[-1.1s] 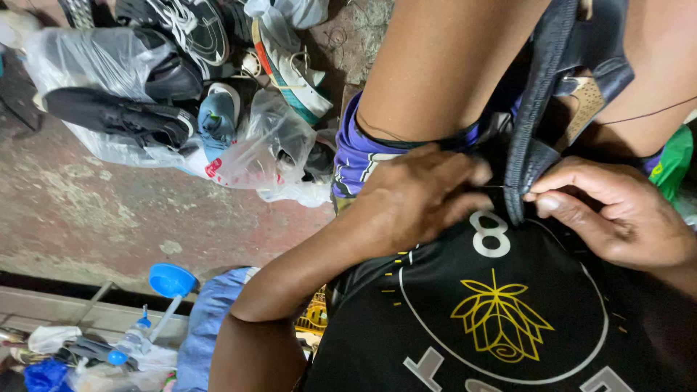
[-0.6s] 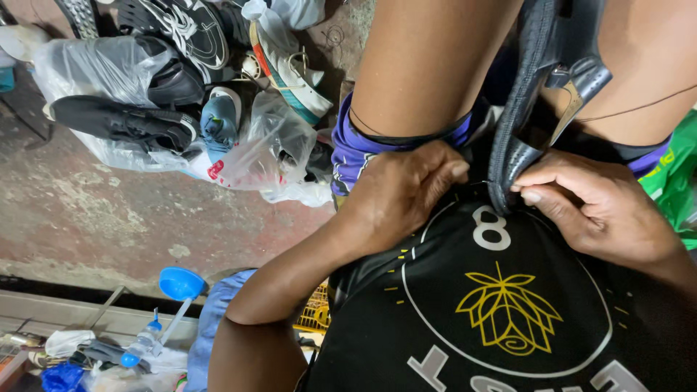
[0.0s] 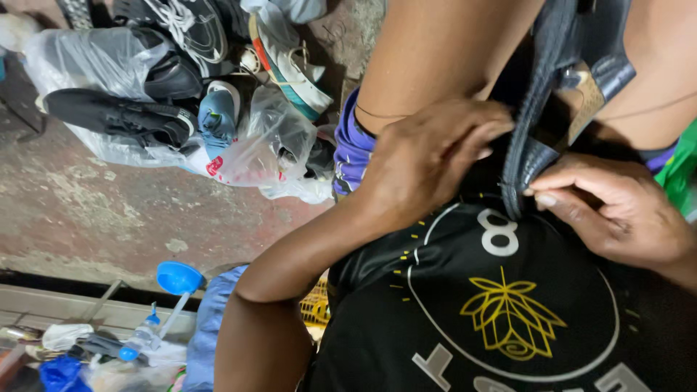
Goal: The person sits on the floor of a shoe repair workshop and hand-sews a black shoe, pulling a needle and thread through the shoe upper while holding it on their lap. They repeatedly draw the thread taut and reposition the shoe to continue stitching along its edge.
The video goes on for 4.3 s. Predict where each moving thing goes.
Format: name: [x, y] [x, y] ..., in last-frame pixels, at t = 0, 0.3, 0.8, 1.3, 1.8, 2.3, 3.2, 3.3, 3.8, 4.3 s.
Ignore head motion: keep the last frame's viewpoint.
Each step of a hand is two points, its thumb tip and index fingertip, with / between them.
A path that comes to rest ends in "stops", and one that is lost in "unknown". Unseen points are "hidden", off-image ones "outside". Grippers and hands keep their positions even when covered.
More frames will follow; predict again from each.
black leather sandal: [561, 76] [559, 78] [562, 73] [559, 74] [559, 79] [568, 86] [566, 78] [564, 80] [567, 69] [576, 68]
metal sewing awl: hidden hidden hidden [494, 178] [496, 182] [512, 185] [539, 190] [539, 194] [579, 195] [613, 196]
thin dark thread: [637, 112] [637, 117] [648, 116] [653, 117] [648, 116] [659, 109] [646, 109] [645, 112] [622, 110] [611, 112]
left hand: [495, 134]/[496, 124] [435, 143]/[450, 139] [520, 199]/[538, 203] [471, 186]/[481, 162] [484, 191]/[479, 173] [503, 188]/[498, 173] [540, 176]/[510, 119] [532, 173]/[507, 113] [529, 175]/[511, 106] [582, 225]/[603, 189]
right hand: [540, 198]/[531, 188] [540, 200]/[532, 188] [548, 197]/[535, 187] [537, 197]/[533, 183] [531, 196]/[541, 178] [531, 189]/[551, 192] [560, 199]/[553, 185] [563, 207]/[550, 188] [623, 188]/[628, 185] [621, 204]/[626, 194]

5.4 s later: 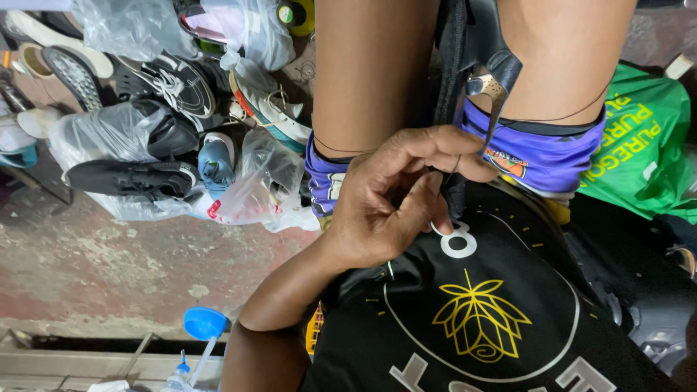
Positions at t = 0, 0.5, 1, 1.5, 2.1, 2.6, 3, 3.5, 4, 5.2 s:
black leather sandal: [475, 78] [475, 78] [477, 88] [480, 86] [470, 94] [487, 93] [479, 79] [476, 83] [473, 97] [465, 99]
metal sewing awl: hidden [579, 177] [519, 197] [583, 205] [590, 205] [597, 205] [501, 182] [494, 184] [561, 205] hidden
thin dark thread: [457, 161] [478, 139] [503, 231] [511, 235] [508, 236] [568, 201] [474, 193] [383, 177] [352, 141] [362, 141]
left hand: [424, 184]/[460, 136] [439, 184]/[455, 134] [511, 240]/[508, 138] [514, 246]/[514, 139] [520, 251]/[488, 129] [442, 203]/[444, 146] [410, 192]/[411, 198] [325, 141]/[287, 152] [436, 196]/[412, 193] [428, 201]/[413, 169]
right hand: [579, 173]/[584, 141] [536, 192]/[536, 186] [502, 208]/[502, 195] [516, 221]/[522, 200] [584, 186]/[577, 163] [570, 223]/[564, 175] [446, 216]/[467, 156] [445, 212]/[459, 152] [512, 223]/[542, 136] [589, 182]/[580, 179]

